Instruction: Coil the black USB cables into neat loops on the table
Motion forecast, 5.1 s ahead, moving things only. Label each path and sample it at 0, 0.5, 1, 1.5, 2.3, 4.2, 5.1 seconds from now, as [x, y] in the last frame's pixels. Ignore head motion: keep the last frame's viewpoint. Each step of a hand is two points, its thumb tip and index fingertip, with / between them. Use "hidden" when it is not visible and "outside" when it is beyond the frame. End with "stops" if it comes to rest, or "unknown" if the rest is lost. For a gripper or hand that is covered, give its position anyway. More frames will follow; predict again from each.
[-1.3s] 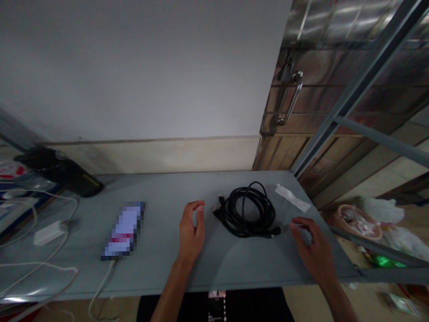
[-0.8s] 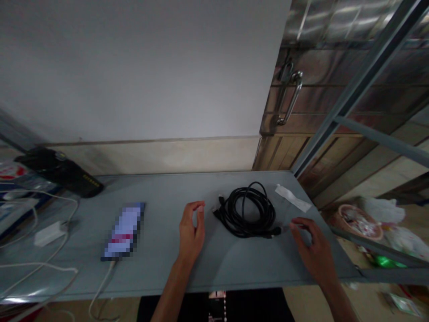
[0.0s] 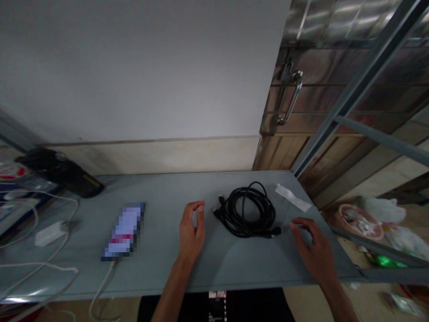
black USB cable: [249, 216] [249, 216] [250, 213] [252, 194] [313, 165] [224, 254] [195, 233]
left hand: [201, 209]/[204, 205] [201, 208]/[204, 205] [200, 208]/[203, 205] [205, 211]/[208, 206] [220, 227]/[221, 216] [152, 255]/[161, 237] [184, 234]/[186, 229]
right hand: [292, 226]/[294, 222] [292, 227]/[294, 222] [238, 232]/[235, 217] [236, 211]/[242, 204] [330, 172]/[305, 202] [325, 242]/[297, 240] [190, 273]/[192, 259]

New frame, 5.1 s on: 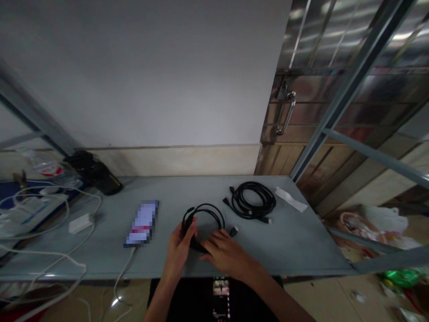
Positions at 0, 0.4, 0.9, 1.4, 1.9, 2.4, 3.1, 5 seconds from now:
black USB cable: [204, 225] [205, 217] stops
black USB cable: [254, 199] [254, 199] [254, 199] [256, 198] [273, 180] [257, 199] [259, 190] [297, 122]
left hand: [197, 223]/[197, 221] [189, 220]/[184, 211] [190, 219]/[186, 210] [188, 219]/[187, 212] [187, 220]/[187, 214] [189, 221]/[189, 216] [190, 221]/[189, 216] [219, 242]/[210, 217]
right hand: [200, 259]/[202, 247] [221, 229]/[214, 226] [251, 216]/[249, 205] [257, 200]/[255, 205] [294, 173]/[290, 180] [250, 200]/[254, 197] [256, 198]/[256, 199] outside/[392, 31]

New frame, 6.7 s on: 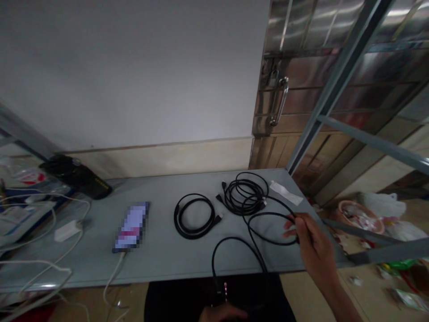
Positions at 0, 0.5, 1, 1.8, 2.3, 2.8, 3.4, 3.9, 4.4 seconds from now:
black USB cable: [253, 241] [241, 236] [232, 233] [199, 253] [200, 235] [196, 206] [199, 212] [198, 216] [193, 206]

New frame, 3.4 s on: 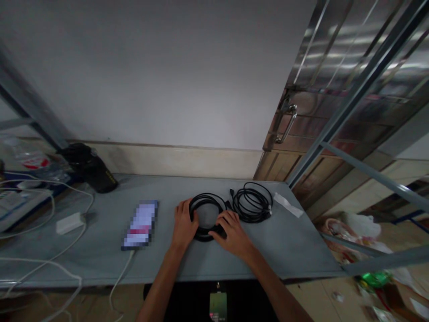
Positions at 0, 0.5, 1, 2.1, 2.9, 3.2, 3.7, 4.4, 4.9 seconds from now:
thin black USB cable: [253, 200] [253, 200] [253, 200] [255, 168] [225, 180] [219, 183] [234, 177] [236, 176] [238, 182]
left hand: [194, 210]/[194, 199] [195, 208]/[192, 204] [188, 203]/[185, 201] [220, 221]/[219, 211] [221, 180]/[225, 182] [221, 180]/[225, 179] [210, 175]/[215, 173] [176, 176]/[175, 169] [205, 177]/[211, 176]
right hand: [210, 232]/[215, 228] [214, 225]/[217, 222] [253, 210]/[255, 204] [267, 164]/[264, 175] [225, 195]/[220, 188] [226, 195]/[222, 194] [268, 175]/[262, 175] [297, 176]/[290, 177] [272, 175]/[265, 175]

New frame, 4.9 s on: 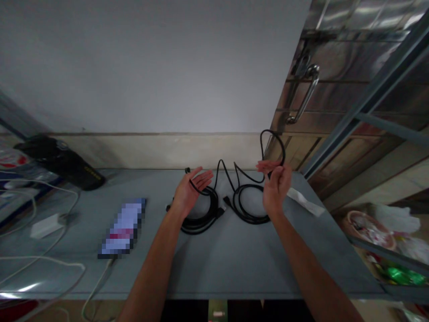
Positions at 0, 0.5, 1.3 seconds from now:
thin black USB cable: [236, 175] [211, 179] [210, 182]
left hand: [195, 171]/[203, 169] [196, 169]/[207, 166] [207, 180]/[202, 178]
right hand: [282, 166]/[272, 166] [223, 197]/[212, 193] [211, 207]/[208, 206]

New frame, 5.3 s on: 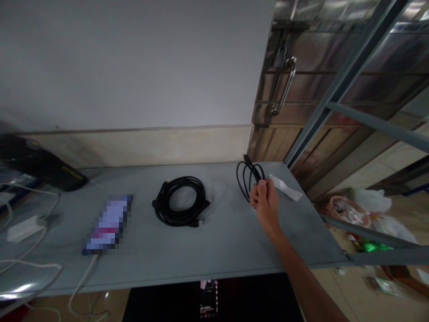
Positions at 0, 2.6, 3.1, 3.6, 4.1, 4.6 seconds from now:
black USB cable: [251, 180] [178, 265] [172, 246] [185, 202] stops
right hand: [261, 182]/[259, 193] outside [187, 285]/[181, 276] [184, 238]/[186, 237] [189, 247]/[185, 234] [217, 305]/[212, 287]

